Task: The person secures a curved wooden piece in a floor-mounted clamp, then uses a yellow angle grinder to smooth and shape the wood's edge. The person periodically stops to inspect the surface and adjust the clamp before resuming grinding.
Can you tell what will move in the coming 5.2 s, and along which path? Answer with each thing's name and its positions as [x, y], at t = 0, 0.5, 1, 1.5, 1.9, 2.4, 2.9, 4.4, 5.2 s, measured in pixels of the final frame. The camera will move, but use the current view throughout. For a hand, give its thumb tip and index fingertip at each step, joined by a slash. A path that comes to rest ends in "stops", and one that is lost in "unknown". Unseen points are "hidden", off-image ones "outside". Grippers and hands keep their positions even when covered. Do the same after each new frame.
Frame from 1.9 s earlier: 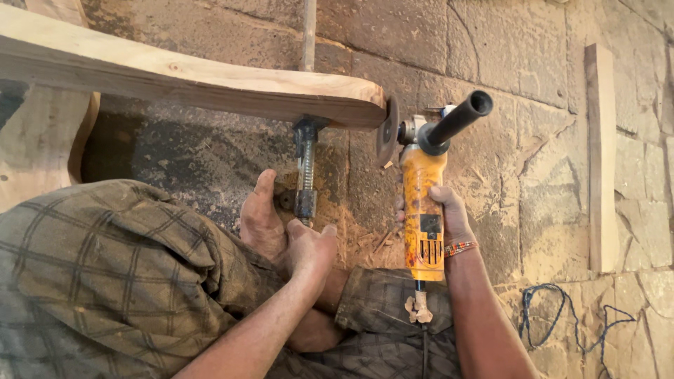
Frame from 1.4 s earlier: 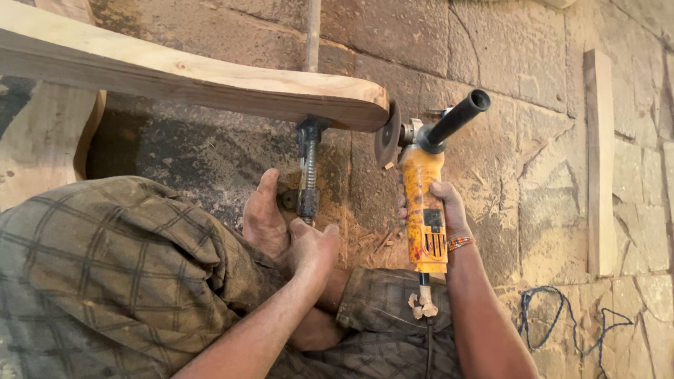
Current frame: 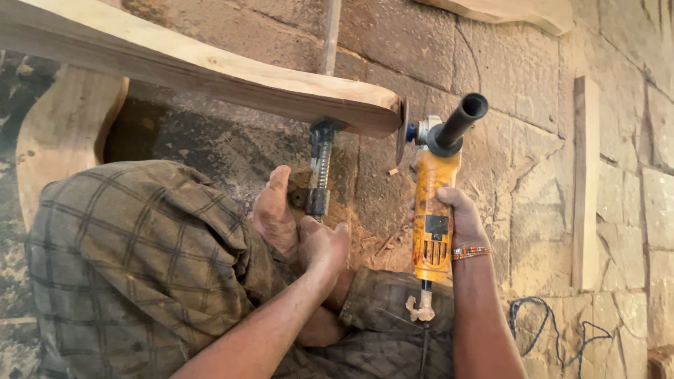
yellow angle grinder: [436, 189] [421, 175] [430, 182] [387, 186] [429, 179] [433, 175] [404, 190] [416, 203] [410, 188]
left hand: [343, 224]/[314, 225] [341, 226]/[311, 224] [342, 226]/[310, 224] [305, 219]/[264, 177] [315, 165]/[301, 108] [337, 129]/[361, 110] [351, 206]/[341, 204] [429, 239]/[390, 210] [424, 243]/[426, 221]
right hand: [441, 191]/[417, 182] [406, 189]/[410, 159] [426, 184]/[416, 177] [400, 183]/[377, 181] [441, 179]/[416, 166] [449, 174]/[421, 162] [415, 189]/[390, 184] [421, 203]/[399, 196] [394, 206]/[403, 177]

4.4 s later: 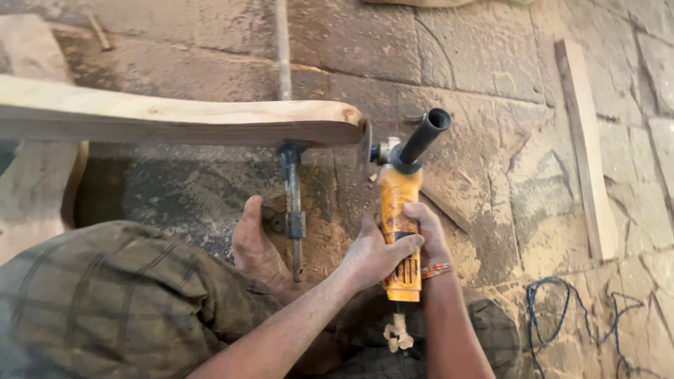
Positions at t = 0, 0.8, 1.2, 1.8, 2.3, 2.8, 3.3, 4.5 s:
yellow angle grinder: [400, 205] [383, 195] [401, 207] [352, 185] [390, 194] [383, 184] [411, 181] [411, 197]
left hand: [417, 242]/[376, 217] [406, 250]/[409, 224] [420, 254]/[383, 213] [330, 211]/[374, 204] [391, 219]/[374, 197] [323, 174]/[290, 127] [331, 189]/[334, 146] [430, 240]/[429, 229]
right hand: [406, 205]/[385, 201] [368, 217]/[375, 185] [408, 206]/[389, 201] [338, 201]/[347, 182] [389, 187]/[377, 192] [391, 181]/[370, 180] [421, 175]/[399, 172] [417, 200]/[396, 199]

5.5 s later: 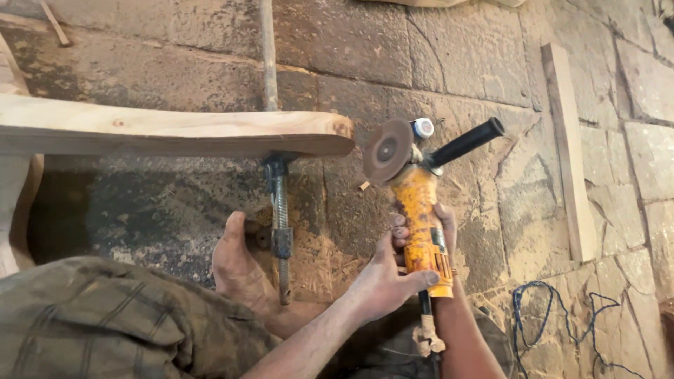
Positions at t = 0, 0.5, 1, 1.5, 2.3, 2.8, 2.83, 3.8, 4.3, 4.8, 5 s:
yellow angle grinder: [417, 205] [406, 203] [416, 200] [422, 192] [427, 189] [420, 204] [416, 202] [409, 208] [399, 187] [404, 197] [399, 211]
left hand: [435, 278]/[389, 229] [424, 273]/[376, 223] [438, 273]/[387, 221] [445, 256]/[403, 219] [443, 265]/[392, 206] [438, 289]/[405, 232] [436, 286]/[405, 232] [426, 295]/[390, 236] [425, 294]/[395, 233] [420, 301]/[387, 251] [413, 297]/[381, 252]
right hand: [439, 204]/[395, 200] [427, 201]/[383, 202] [439, 200]/[392, 196] [440, 193]/[401, 187] [436, 198]/[408, 183] [406, 229]/[410, 187] [402, 228]/[407, 185] [395, 226]/[404, 194] [383, 211]/[398, 170] [388, 220]/[402, 190] [384, 224]/[393, 201]

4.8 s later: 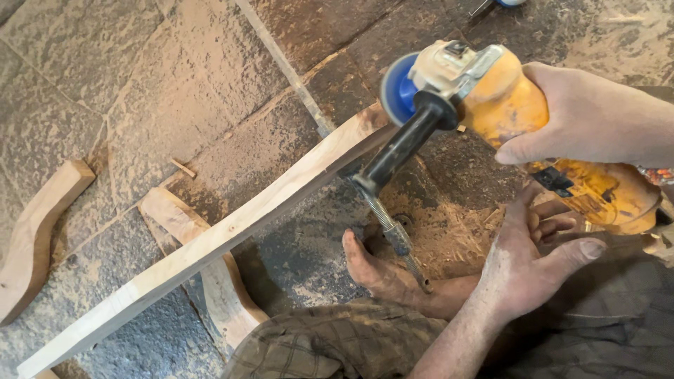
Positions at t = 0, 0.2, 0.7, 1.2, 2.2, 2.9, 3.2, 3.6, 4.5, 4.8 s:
yellow angle grinder: [516, 118] [524, 132] [507, 138] [497, 133] [494, 145] [475, 153] [509, 152] [515, 147] [526, 149] [525, 142]
left hand: [597, 245]/[530, 185] [585, 242]/[522, 190] [405, 231]/[377, 227] [416, 230]/[375, 232] [406, 232]/[366, 233] [408, 227]/[370, 231] [411, 227]/[373, 228] [413, 221]/[375, 220] [424, 211]/[385, 213] [425, 208]/[385, 209]
right hand: [504, 161]/[513, 107] [507, 161]/[512, 120] [495, 186]/[500, 124] [481, 181]/[487, 116] [485, 183]/[484, 133] [464, 197]/[462, 130] [498, 175]/[475, 138] [527, 136]/[493, 149] [537, 162]/[500, 145] [538, 141]/[500, 150]

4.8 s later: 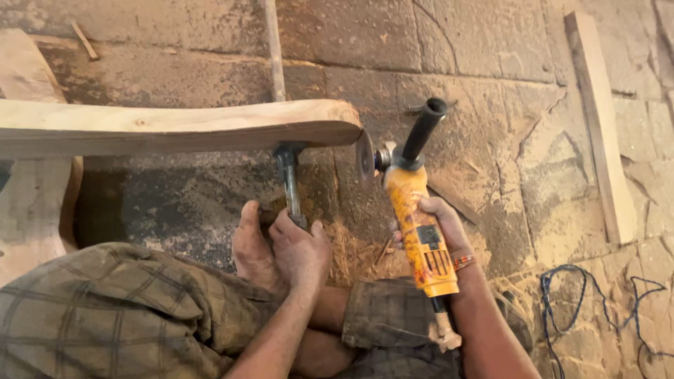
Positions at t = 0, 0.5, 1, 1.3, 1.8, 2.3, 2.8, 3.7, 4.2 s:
yellow angle grinder: [411, 202] [412, 208] [418, 185] [414, 191] [395, 201] [377, 204] [398, 206] [413, 176] [396, 178]
left hand: [318, 225]/[283, 211] [320, 224]/[287, 211] [323, 222]/[288, 210] [323, 223]/[288, 210] [296, 232]/[265, 222] [284, 230]/[252, 218] [299, 229]/[265, 216] [302, 157]/[306, 109] [310, 225]/[312, 194]
right hand: [421, 203]/[392, 203] [423, 208]/[396, 203] [424, 192]/[404, 181] [420, 188]/[399, 192] [387, 212]/[381, 194] [385, 203]/[362, 202] [406, 201]/[382, 201] [428, 167]/[400, 162] [408, 170]/[383, 172]

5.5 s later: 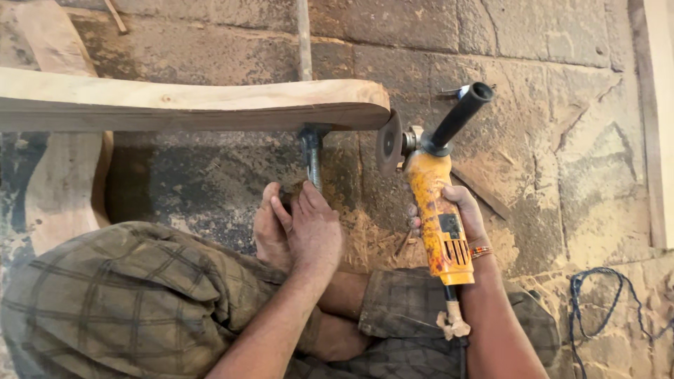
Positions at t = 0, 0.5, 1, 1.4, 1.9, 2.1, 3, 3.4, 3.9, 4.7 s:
yellow angle grinder: [433, 195] [429, 183] [431, 184] [435, 181] [438, 185] [432, 187] [450, 178] [451, 178] [443, 178] [438, 187]
right hand: [447, 188]/[412, 187] [441, 177]/[406, 176] [443, 182]/[410, 180] [446, 179]/[415, 177] [445, 186]/[420, 178] [441, 182]/[414, 180] [458, 183]/[430, 172] [452, 183]/[427, 170] [447, 175]/[422, 171] [448, 179]/[415, 178]

